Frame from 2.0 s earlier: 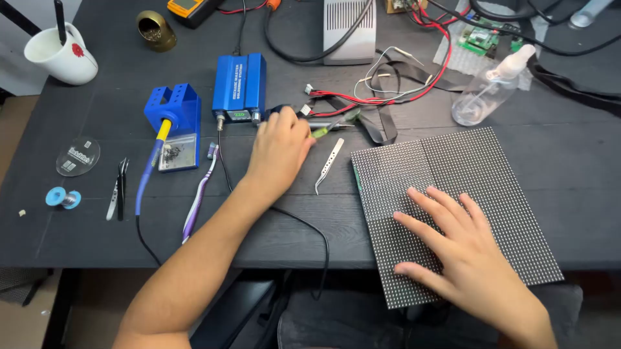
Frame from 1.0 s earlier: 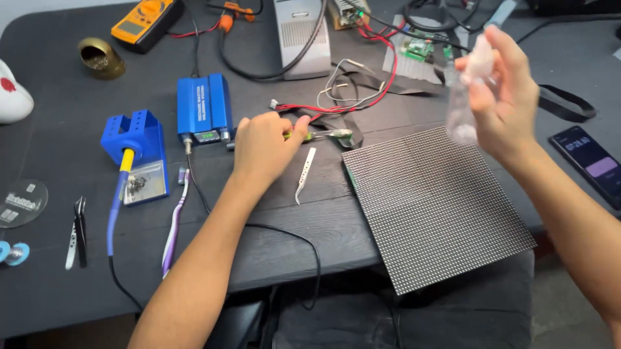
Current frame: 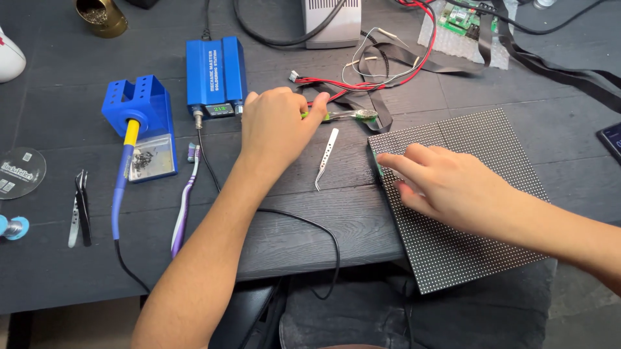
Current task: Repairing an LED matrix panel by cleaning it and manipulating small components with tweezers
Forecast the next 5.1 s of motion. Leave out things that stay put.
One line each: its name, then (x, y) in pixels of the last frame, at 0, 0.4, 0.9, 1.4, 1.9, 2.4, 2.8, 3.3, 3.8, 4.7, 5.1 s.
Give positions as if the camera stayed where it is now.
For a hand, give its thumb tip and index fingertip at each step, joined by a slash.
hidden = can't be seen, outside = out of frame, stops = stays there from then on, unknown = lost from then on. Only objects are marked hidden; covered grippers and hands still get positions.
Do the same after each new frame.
green toothbrush: (325, 116) (329, 122) (342, 135) (355, 141) (355, 146) (353, 142) (354, 144) (356, 149) (352, 151) (345, 135) (350, 138)
clear spray bottle: (408, 181) (406, 177) (475, 61) (473, 68) stops
left hand: (324, 97)/(299, 131) (329, 105)/(304, 134) (333, 118)/(311, 133) (356, 122)/(332, 139) (353, 127)/(343, 140) (349, 120)/(340, 132) (350, 122)/(341, 133) (351, 128)/(344, 141) (343, 128)/(336, 140) (333, 110)/(324, 124) (342, 116)/(336, 130)
right hand: (402, 189)/(383, 160) (404, 191)/(387, 162) (474, 48)/(499, 13) (416, 294)/(423, 228) (460, 274)/(430, 221) (462, 270)/(427, 222) (463, 269)/(423, 226) (456, 271)/(418, 225) (450, 269)/(417, 228) (449, 266)/(413, 223) (445, 262)/(412, 219)

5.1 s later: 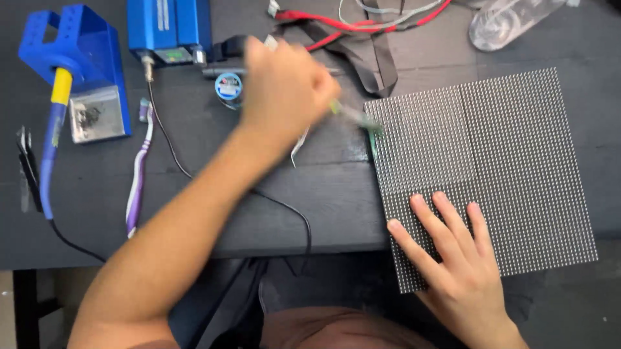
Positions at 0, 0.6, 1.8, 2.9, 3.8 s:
green toothbrush: (335, 107) (342, 122) (349, 149) (306, 90) (334, 65)
silver curved tweezers: (300, 142) (300, 142) (300, 142) (300, 142) (355, 93)
left hand: (324, 78)/(317, 95) (334, 92)/(323, 110) (333, 98)/(320, 108) (311, 110)/(287, 102) (355, 108)/(361, 94)
right hand: (427, 272)/(393, 224) (406, 272)/(391, 228) (413, 284)/(390, 235) outside (485, 346)/(430, 316)

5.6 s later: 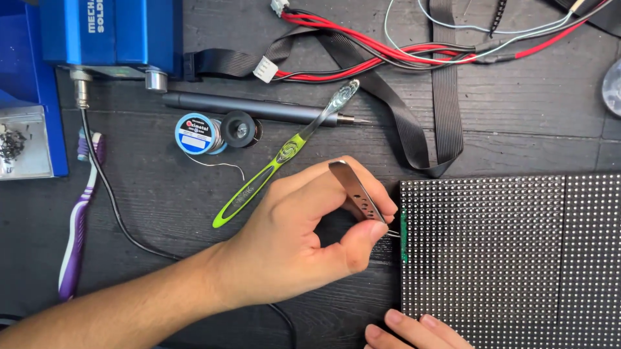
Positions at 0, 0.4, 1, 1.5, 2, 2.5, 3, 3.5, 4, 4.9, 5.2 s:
silver curved tweezers: (362, 199) (372, 208) (338, 212) (350, 232) (348, 225) (346, 267) stops
left hand: (379, 220)/(386, 214) (389, 233)/(392, 222) (380, 226)/(390, 222) (387, 235)/(397, 225) (376, 235)/(389, 220) (381, 249)/(397, 247) (379, 244)/(396, 245) (377, 243)/(394, 245) (376, 245)/(393, 247) stops

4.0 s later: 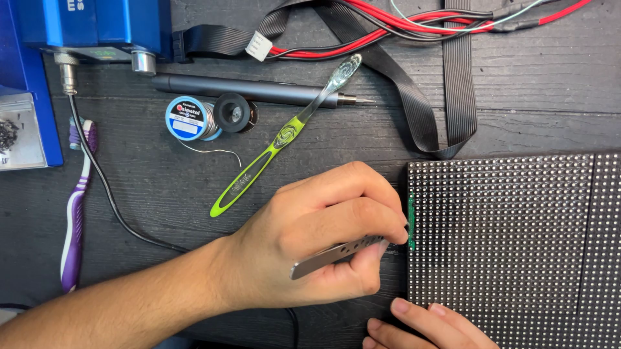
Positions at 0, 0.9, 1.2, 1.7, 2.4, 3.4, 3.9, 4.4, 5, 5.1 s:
left hand: (377, 234)/(395, 235) (378, 234)/(396, 236) (380, 233)/(397, 239) (380, 235)/(396, 241) (374, 236)/(395, 242) (380, 240)/(400, 246) (382, 240)/(398, 245) (377, 238)/(398, 246) (380, 241)/(400, 252) (384, 242)/(399, 251)

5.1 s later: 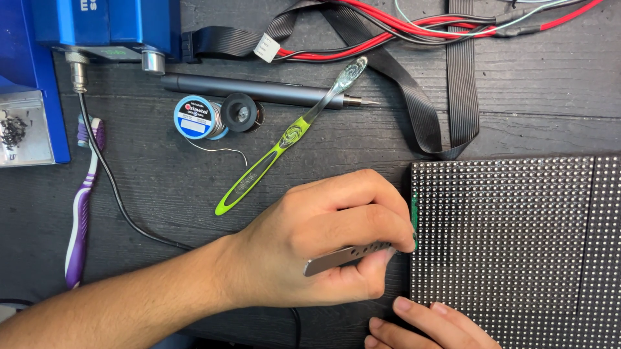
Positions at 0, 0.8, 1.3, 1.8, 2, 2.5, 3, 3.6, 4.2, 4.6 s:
silver curved tweezers: (353, 253) (352, 252) (352, 253) (351, 250) (352, 250) (352, 251) (352, 251) (348, 242) (345, 242) (344, 239)
left hand: (389, 238)/(404, 247) (385, 237)/(404, 247) (385, 240)/(405, 246) (384, 238)/(404, 244) (384, 238)/(404, 244) (384, 238)/(402, 248) (385, 236)/(403, 246) (383, 229)/(401, 236) (380, 229)/(403, 234) (380, 225)/(403, 229)

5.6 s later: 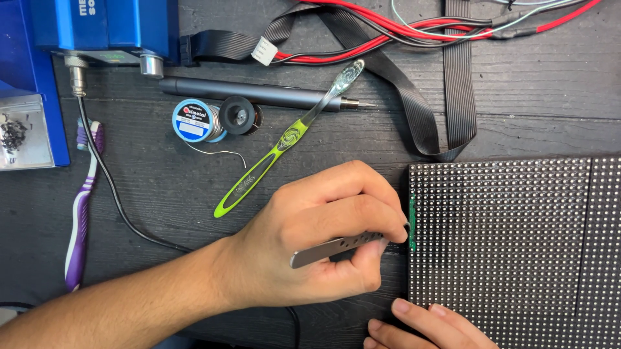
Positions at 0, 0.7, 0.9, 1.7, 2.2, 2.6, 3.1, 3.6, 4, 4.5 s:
silver curved tweezers: (342, 244) (341, 242) (343, 244) (355, 194) (355, 193) (369, 162) (356, 221) (337, 232) stops
left hand: (375, 231)/(397, 235) (377, 227)/(397, 235) (376, 229)/(397, 238) (385, 210)/(391, 191) (385, 214)/(390, 193) (378, 212)/(380, 115) (357, 256)/(370, 206) (129, 128)/(73, 151) (105, 166)/(89, 147) (99, 340)/(101, 317)
right hand: (399, 339)/(367, 324) (399, 334)/(367, 322) (398, 337)/(366, 325) (393, 336)/(363, 324) (395, 343)/(365, 326) outside outside outside outside outside

